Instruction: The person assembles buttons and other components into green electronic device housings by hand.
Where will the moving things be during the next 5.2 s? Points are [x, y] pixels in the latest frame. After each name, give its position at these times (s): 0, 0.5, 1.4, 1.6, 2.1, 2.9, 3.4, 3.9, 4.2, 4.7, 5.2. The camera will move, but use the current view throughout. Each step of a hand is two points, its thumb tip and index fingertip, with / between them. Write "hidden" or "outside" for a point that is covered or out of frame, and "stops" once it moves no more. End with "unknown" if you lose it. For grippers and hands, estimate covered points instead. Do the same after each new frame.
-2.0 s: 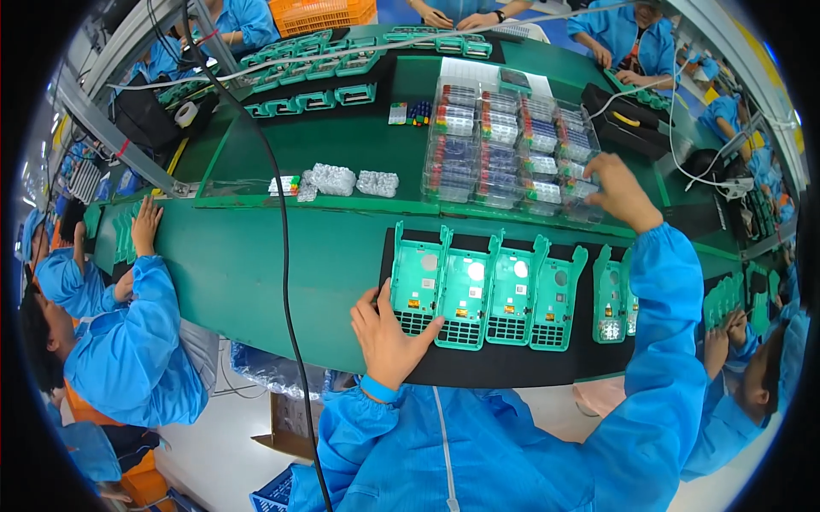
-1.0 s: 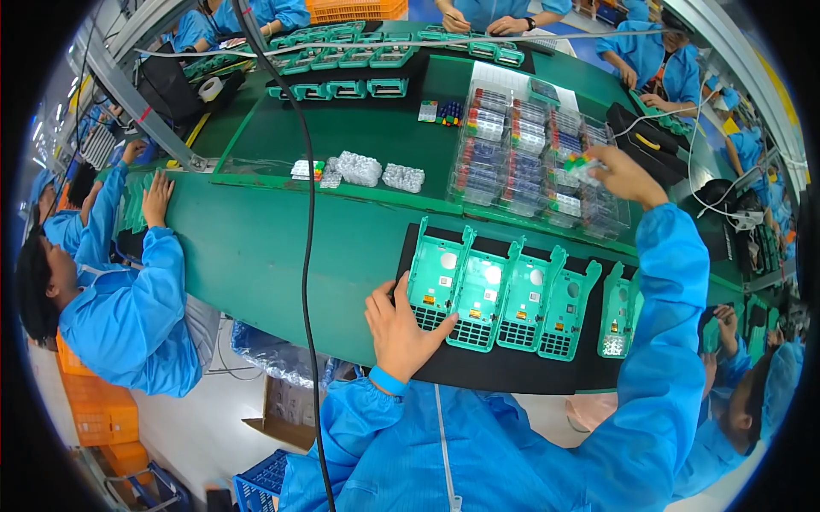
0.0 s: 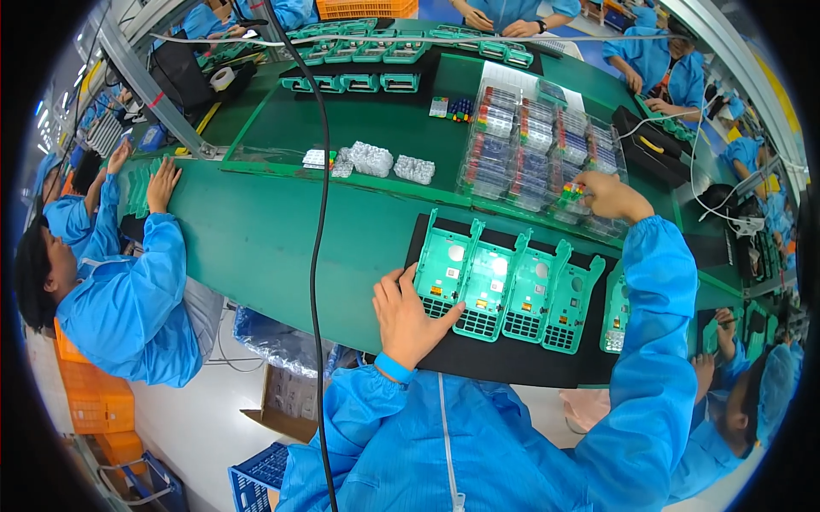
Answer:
stack of keypads with colored buttons: [574, 195] [527, 236] [484, 311] [483, 310] [485, 329] [523, 326] [521, 342] [560, 338] stops
left hand: [457, 306]/[414, 266] [402, 292]/[398, 288] [427, 320]/[444, 312] [424, 322]/[441, 315] [435, 314]/[458, 304] [473, 331]/[486, 326] [470, 338]/[484, 331] [460, 345]/[475, 338] [457, 342]/[471, 337] [447, 334]/[461, 332] [461, 340]/[473, 336]
right hand: [583, 203]/[576, 182] [543, 247]/[528, 219] [496, 320]/[490, 302] [495, 317]/[488, 301] [508, 339]/[490, 321] [532, 338]/[530, 325] [527, 359]/[524, 341] [563, 346]/[559, 319] [573, 345]/[567, 323] [577, 350]/[564, 335] [581, 351]/[569, 335]

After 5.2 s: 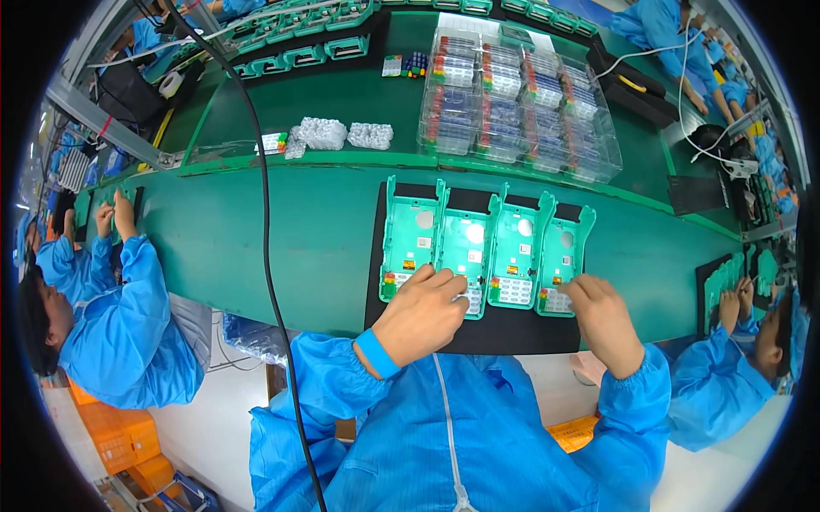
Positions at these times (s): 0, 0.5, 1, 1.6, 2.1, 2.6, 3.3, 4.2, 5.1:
stack of translucent keypad membranes: [370, 136] [370, 136] [369, 133] [392, 217] [458, 282] [465, 296] [518, 287] [558, 300] [555, 302]
left hand: [446, 313]/[457, 306] [448, 317]/[463, 305] [380, 278]/[374, 287] [364, 276]/[360, 281] [416, 289]/[411, 270] [412, 285]/[412, 280] [459, 300]/[463, 301] [512, 290]/[511, 287] [506, 289]/[503, 289]
right hand: [579, 310]/[564, 295] [564, 301]/[549, 280] [390, 144]/[382, 129] [413, 232]/[401, 209] [469, 299]/[466, 276] [478, 315]/[476, 295] [529, 308]/[523, 273] [568, 313]/[562, 285] [576, 304]/[568, 298]

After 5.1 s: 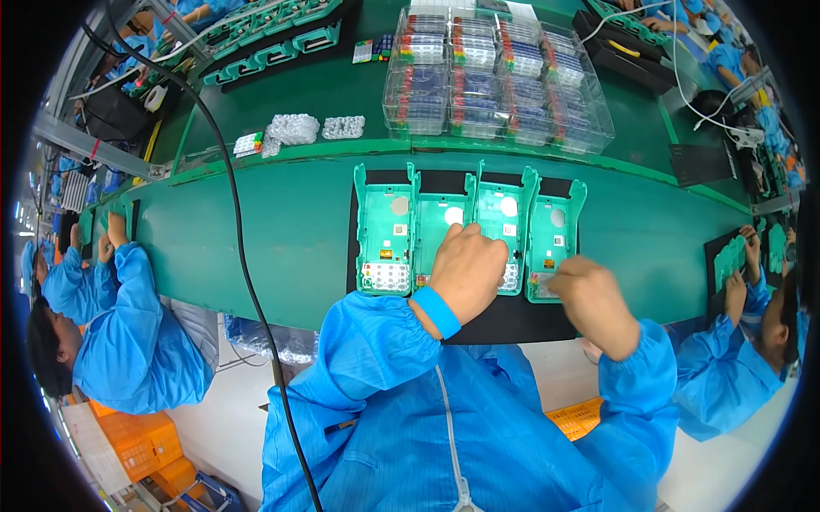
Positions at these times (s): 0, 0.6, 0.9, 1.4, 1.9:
black tray of green housings: [464, 257] [464, 257] [460, 257] [585, 252] [631, 242]
left hand: [492, 274]/[489, 275] [390, 264]/[379, 246] [374, 275]/[346, 224] [528, 278]/[513, 223] [472, 284]/[472, 253]
right hand: [568, 287]/[559, 281] [572, 295]/[563, 283] [510, 311]/[490, 289] [615, 332]/[619, 312] unknown

